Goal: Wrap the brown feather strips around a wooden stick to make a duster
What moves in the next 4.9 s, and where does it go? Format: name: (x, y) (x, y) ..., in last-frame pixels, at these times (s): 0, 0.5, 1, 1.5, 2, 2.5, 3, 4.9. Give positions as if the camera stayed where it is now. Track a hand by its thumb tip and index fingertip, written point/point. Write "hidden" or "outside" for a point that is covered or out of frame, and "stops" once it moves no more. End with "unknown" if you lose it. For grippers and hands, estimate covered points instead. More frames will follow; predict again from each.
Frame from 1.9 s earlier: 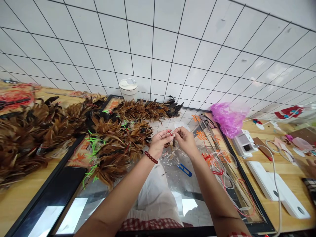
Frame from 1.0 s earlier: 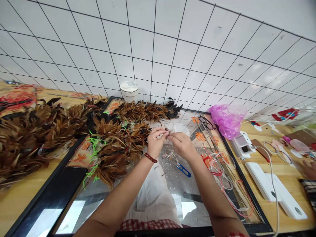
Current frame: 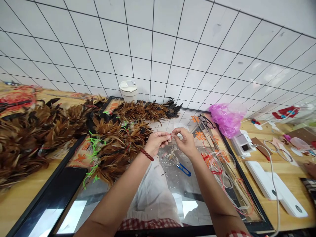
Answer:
small feather scrap with red thread: (170, 138) (171, 138) (169, 136) (169, 134) (167, 131) (168, 130) (168, 130) hidden
left hand: (173, 137)/(171, 137) (173, 137)/(172, 141) (170, 135)/(168, 135) (170, 135)/(167, 133) (165, 134)/(168, 129) (166, 134)/(166, 129) (165, 134)/(164, 129) (159, 153)/(163, 151)
right hand: (174, 135)/(172, 134) (176, 132)/(173, 129) (171, 136)/(170, 138) (172, 136)/(170, 136) (168, 138)/(167, 139) (170, 136)/(168, 134) (172, 134)/(170, 135) unknown

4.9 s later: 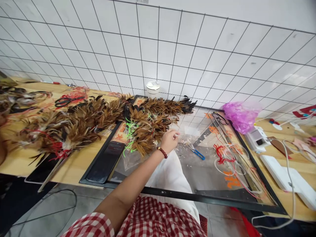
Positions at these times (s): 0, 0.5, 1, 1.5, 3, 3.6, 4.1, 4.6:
blue thread snips: (198, 154) (198, 154) (217, 156) hidden (196, 139) (204, 146) (215, 148) (215, 148)
left hand: (178, 138)/(181, 136) (189, 146)/(193, 145) (211, 152)/(211, 154) (188, 124)/(189, 124) (147, 100)/(147, 97) (152, 99)/(149, 96) (128, 124)/(131, 125) (135, 140)/(134, 140)

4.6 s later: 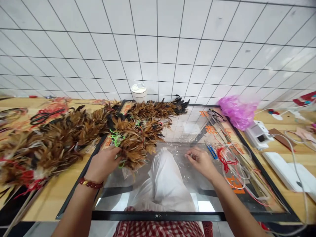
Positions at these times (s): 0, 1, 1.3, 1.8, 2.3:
thin wooden stick: hidden (232, 145) (243, 137) outside (186, 153)
left hand: (121, 156)/(120, 156) (176, 153)/(176, 151) (173, 153)/(173, 151) (177, 153)/(178, 152) (191, 102)/(196, 103)
right hand: (188, 155)/(187, 156) (222, 137)/(223, 139) (238, 126)/(239, 127) outside (183, 145)/(183, 149)

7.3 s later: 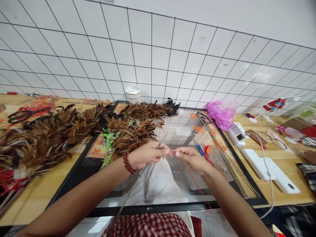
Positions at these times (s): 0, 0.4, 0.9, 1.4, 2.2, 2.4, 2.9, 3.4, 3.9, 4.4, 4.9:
thin wooden stick: (136, 182) (124, 133) (178, 177) (177, 170) (178, 168) (177, 167) (176, 163) (163, 164) (163, 167) (168, 169) (171, 169)
long red string: (195, 181) (200, 177) (189, 179) (184, 174) (184, 171) (183, 169) (181, 169) (172, 175) (175, 177) (174, 175) (174, 173)
black feather bunch with green tie: hidden hidden hidden (104, 120) (107, 122) (111, 119) (111, 104) (142, 117) (144, 117) (160, 123) (165, 124)
left hand: (173, 146)/(168, 149) (83, 75)/(85, 69) (156, 129)/(156, 129) (99, 138)/(98, 140) (110, 139)/(105, 138) (110, 138)/(110, 135) (123, 120)/(123, 120) (153, 130)/(154, 131) (155, 131)/(156, 133) (168, 148)/(166, 151) (127, 135)/(122, 126)
right hand: (176, 152)/(173, 155) (193, 133)/(191, 136) (164, 143)/(167, 147) (168, 142)/(171, 146) (170, 144)/(173, 148) (170, 144)/(173, 149) (170, 142)/(170, 147) (157, 149)/(157, 153) (158, 149)/(160, 152) (155, 137)/(159, 140) unknown

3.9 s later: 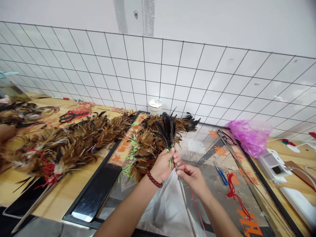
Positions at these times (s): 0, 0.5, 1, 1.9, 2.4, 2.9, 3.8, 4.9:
thin wooden stick: (183, 191) (189, 196) (192, 195) (198, 194) (195, 203) (196, 208) (197, 213) (199, 204)
long red string: (197, 207) (195, 203) (195, 201) (195, 196) (202, 215) (202, 211) (208, 215) (205, 208)
black feather bunch with green tie: (167, 132) (182, 139) (186, 141) (194, 144) (193, 137) (192, 133) (193, 139) (197, 132)
black feather bunch with green tie: hidden hidden hidden (149, 139) (178, 134) (179, 137) (181, 139) (186, 129)
pile of brown feather strips with green ties: (146, 148) (146, 148) (149, 152) (154, 162) stops
left hand: (177, 148)/(177, 150) (191, 170)/(188, 172) (147, 146)/(143, 136) (140, 145)/(139, 144) (175, 148)/(175, 152) (189, 155)/(186, 150) (199, 172)/(198, 169) (186, 155)/(179, 158)
right hand: (179, 168)/(180, 171) (176, 154)/(179, 157) unknown

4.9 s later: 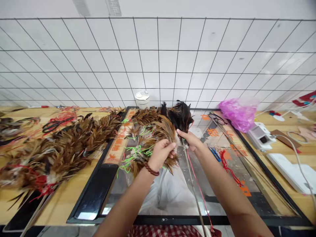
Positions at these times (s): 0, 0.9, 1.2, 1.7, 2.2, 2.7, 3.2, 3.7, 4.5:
thin wooden stick: (194, 184) (192, 187) (192, 185) (207, 185) (200, 176) (199, 179) (195, 181) (204, 180) (208, 191)
long red string: (199, 186) (204, 184) (206, 186) (208, 187) (206, 188) (202, 184) (201, 183) (205, 194) (217, 198)
black feather bunch with green tie: (183, 119) (182, 122) (189, 123) (201, 128) (201, 128) (201, 128) (201, 128) (201, 128) hidden
black feather bunch with green tie: (174, 118) (176, 122) (180, 123) (181, 123) (178, 125) (177, 114) (181, 110) (177, 107) (195, 114)
small brown feather bunch: (165, 130) (168, 135) (168, 133) (168, 128) (167, 125) (167, 119) (172, 118) (168, 116) (186, 121)
left hand: (175, 143)/(170, 147) (182, 143)/(181, 141) (182, 140)/(178, 139) (178, 132)/(178, 132) (171, 123)/(173, 121) (180, 120)/(180, 123) (189, 124)/(184, 130) (187, 126)/(188, 128) (202, 130)/(202, 137)
right hand: (175, 131)/(177, 136) (181, 138)/(182, 138) (186, 136)/(189, 135) (182, 146)/(186, 150) (184, 146)/(184, 152) (185, 149)/(186, 156) (184, 140)/(188, 148) (186, 141)/(185, 143) (201, 161)/(203, 172)

